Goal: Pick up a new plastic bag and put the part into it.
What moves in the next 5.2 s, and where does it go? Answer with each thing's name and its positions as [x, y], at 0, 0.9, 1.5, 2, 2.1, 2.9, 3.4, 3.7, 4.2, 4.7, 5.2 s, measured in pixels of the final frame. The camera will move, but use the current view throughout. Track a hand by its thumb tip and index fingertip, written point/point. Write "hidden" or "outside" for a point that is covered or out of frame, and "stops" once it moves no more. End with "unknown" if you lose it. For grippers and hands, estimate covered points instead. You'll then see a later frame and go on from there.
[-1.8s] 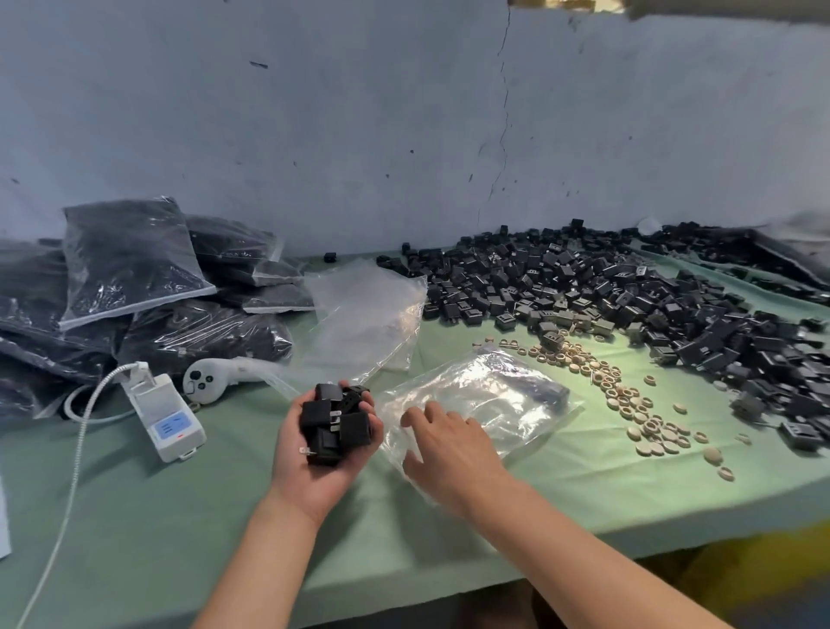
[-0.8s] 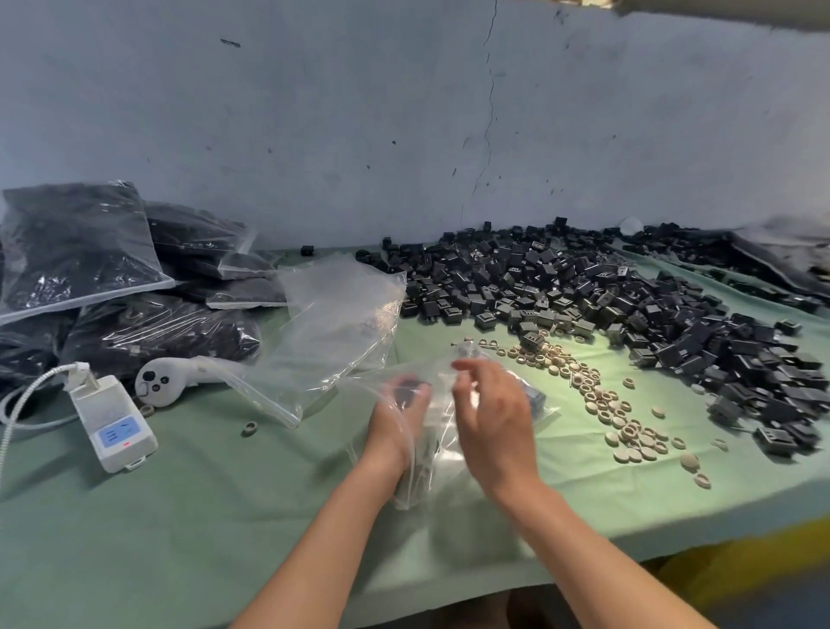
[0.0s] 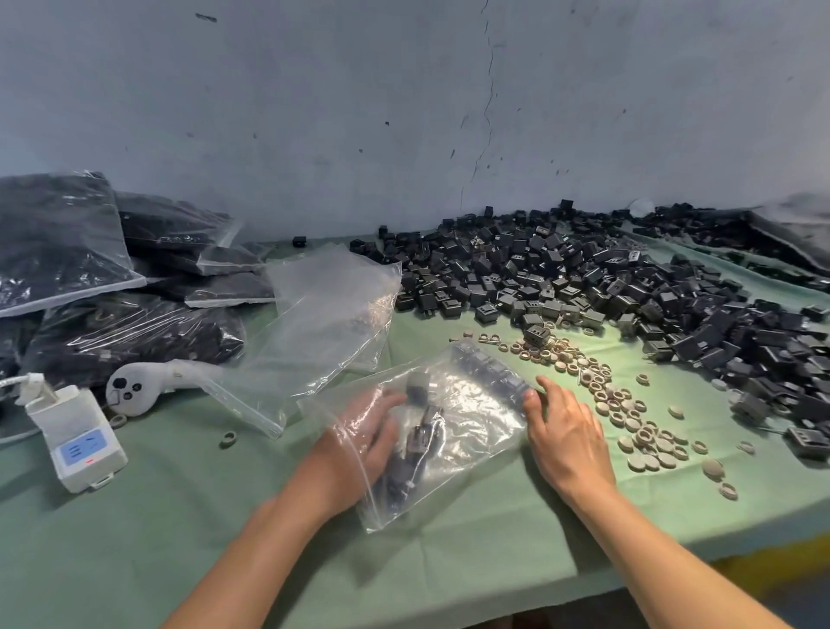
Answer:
left hand: [401, 417]/[413, 400] [424, 390]/[437, 369] [415, 391]/[429, 389] [406, 396]/[425, 383] [405, 398]/[424, 381] [422, 405]/[432, 396] [441, 385]/[440, 404] [440, 375]/[442, 398] [443, 401]/[446, 390] [454, 402]/[460, 387] [440, 407]/[443, 399]
right hand: [527, 390]/[541, 375] [533, 388]/[547, 373] [533, 388]/[557, 364] [535, 387]/[555, 366] [534, 388]/[556, 366] [538, 387]/[548, 372] stops

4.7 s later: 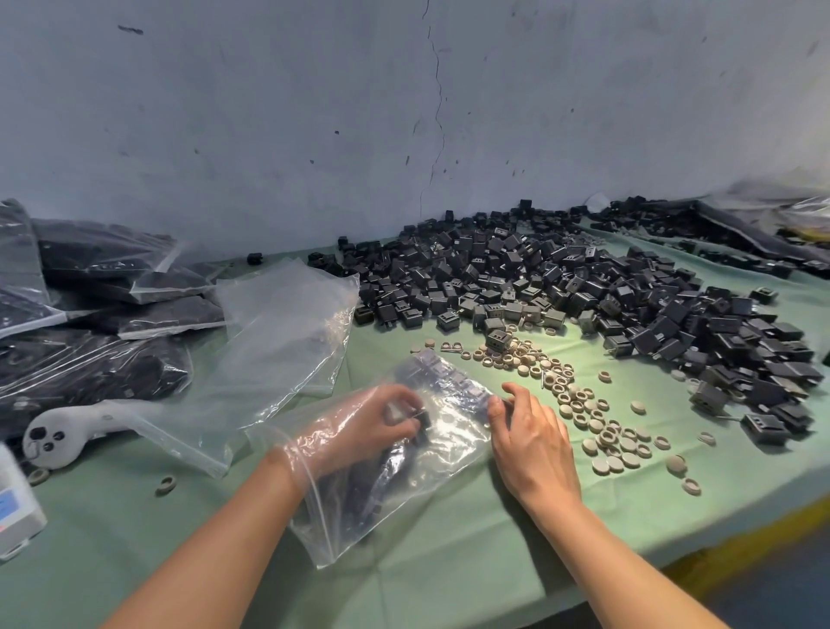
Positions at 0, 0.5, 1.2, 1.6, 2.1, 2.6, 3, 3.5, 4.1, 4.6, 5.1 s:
left hand: [411, 420]/[417, 403] [397, 427]/[399, 419] [422, 409]/[427, 387] [427, 415]/[438, 382] [408, 406]/[412, 393] [392, 471]/[397, 435] [393, 427]/[406, 411] [420, 430]/[425, 405] [427, 434]/[444, 401] [431, 423]/[435, 413] [440, 429]/[446, 394]

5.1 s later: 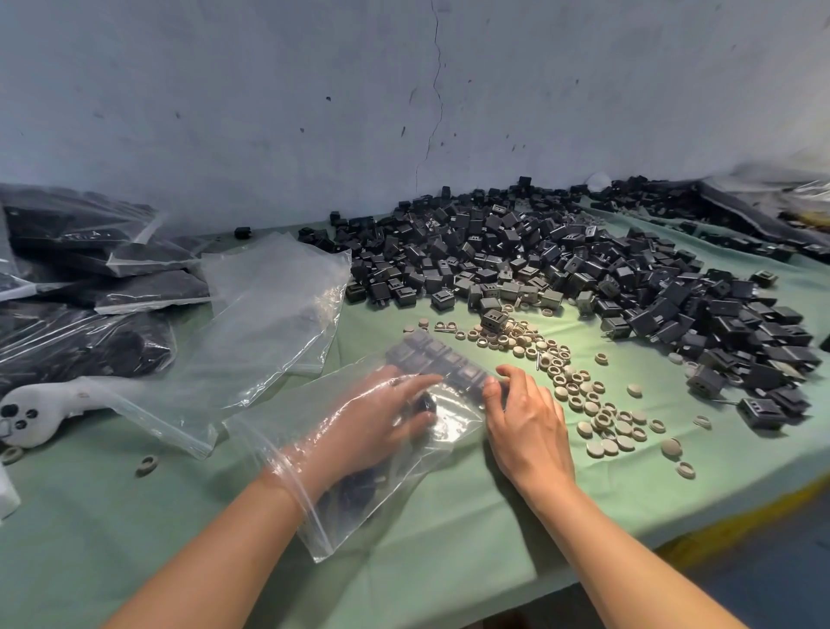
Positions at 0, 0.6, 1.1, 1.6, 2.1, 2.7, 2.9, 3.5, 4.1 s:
large handful of black plastic parts: [363, 467] [364, 468] [362, 470] [346, 473] [356, 469] [364, 466] [367, 462] [371, 459] [361, 472]
left hand: [432, 410]/[439, 374] [441, 414]/[447, 393] [435, 407]/[438, 386] [379, 417]/[389, 401] [400, 423]/[397, 430] [430, 435]/[441, 395] [438, 422]/[451, 392] [434, 402]/[456, 368] [382, 492]/[383, 462]
right hand: [491, 377]/[498, 369] [490, 378]/[497, 371] [493, 377]/[499, 408] stops

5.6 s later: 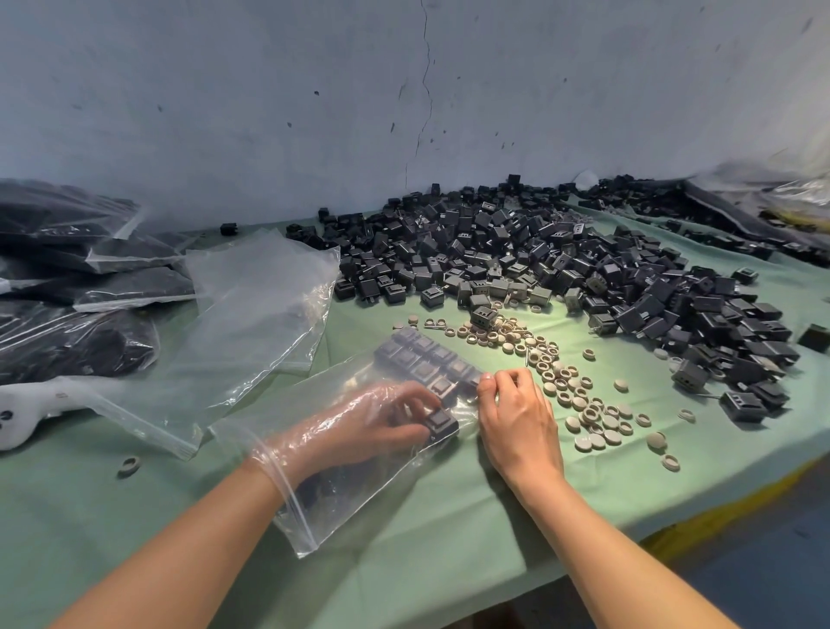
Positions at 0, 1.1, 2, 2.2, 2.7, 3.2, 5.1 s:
large handful of black plastic parts: [415, 402] [432, 376] stops
left hand: [432, 426]/[438, 405] [351, 450]/[352, 436] [337, 451]/[339, 435] [339, 452]/[346, 453] [369, 425]/[372, 407] [372, 406]/[366, 397] unknown
right hand: [488, 377]/[487, 400] [496, 373]/[493, 393] [492, 375]/[491, 396] [491, 375]/[491, 397] [490, 375]/[490, 396] [491, 376]/[492, 395] [362, 292]/[373, 281]

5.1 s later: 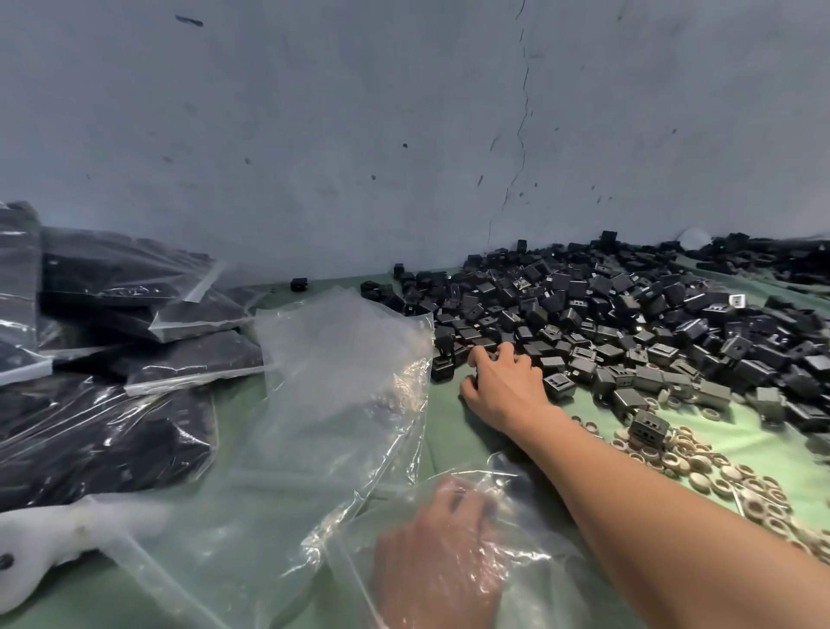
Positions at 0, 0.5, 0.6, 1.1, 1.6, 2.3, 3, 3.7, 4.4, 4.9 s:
clear zip plastic bag: hidden [494, 547] [499, 549] outside outside outside outside outside [537, 622] outside
small handful of black plastic parts: [490, 357] [542, 357] [557, 371] [685, 491] [590, 532] [606, 503] [701, 486] [748, 479] [715, 471] [689, 485]
black plastic cube part: hidden hidden hidden [655, 505] [570, 576] outside outside [531, 525] [530, 502] hidden
black plastic cube part: hidden hidden hidden hidden hidden [565, 512] [647, 487] [687, 479] [664, 473] [636, 488]
right hand: [465, 374]/[476, 359] [531, 335]/[528, 328] unknown

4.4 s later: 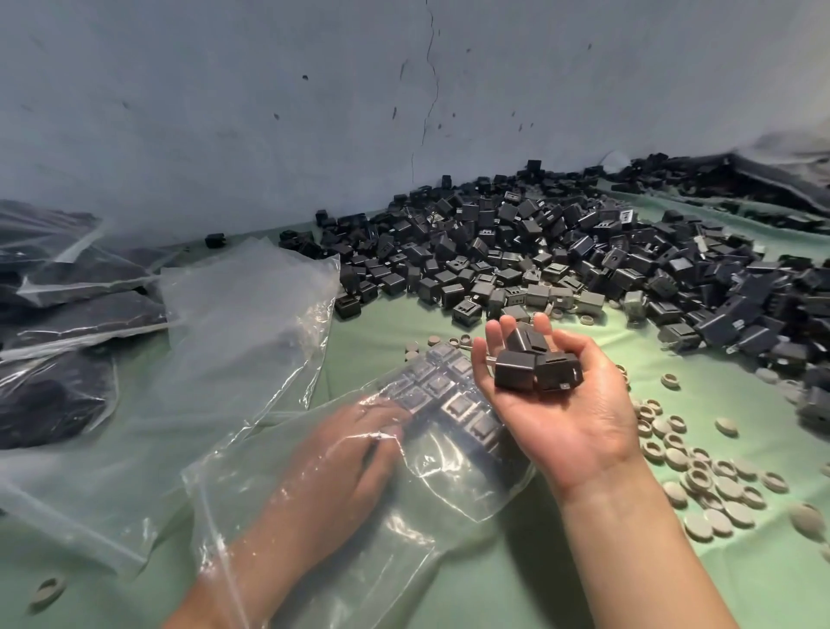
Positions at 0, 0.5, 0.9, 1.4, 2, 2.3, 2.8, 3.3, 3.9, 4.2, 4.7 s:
clear zip plastic bag: [353, 493] [339, 535] [339, 535] [339, 535] [335, 542] [351, 516] [344, 498] stops
small handful of black plastic parts: [542, 362] [510, 374] [363, 431] [380, 413] [475, 378] [510, 374] [522, 372] [525, 367] [536, 372] stops
black plastic cube part: [515, 371] [481, 385] [327, 461] [152, 494] [274, 502] [327, 482] [338, 474] [339, 481] [425, 445] [414, 434] [403, 429]
left hand: [394, 428]/[416, 417] [121, 507]/[160, 492] [312, 494]/[314, 427] [137, 452]/[162, 478] [232, 564]/[274, 493] [231, 521]/[264, 471] [367, 491]/[371, 463] [349, 494]/[348, 481] [428, 471]/[439, 483] [430, 460]/[446, 449] [417, 449]/[413, 421]
right hand: [551, 326]/[533, 301] [517, 340]/[497, 315] [353, 385]/[331, 366] [369, 367]/[354, 351] [475, 337]/[462, 314] [514, 333]/[499, 311] [526, 332]/[511, 308] [530, 327]/[518, 307] [525, 336]/[522, 310] [523, 321]/[515, 314] [522, 325]/[514, 317]

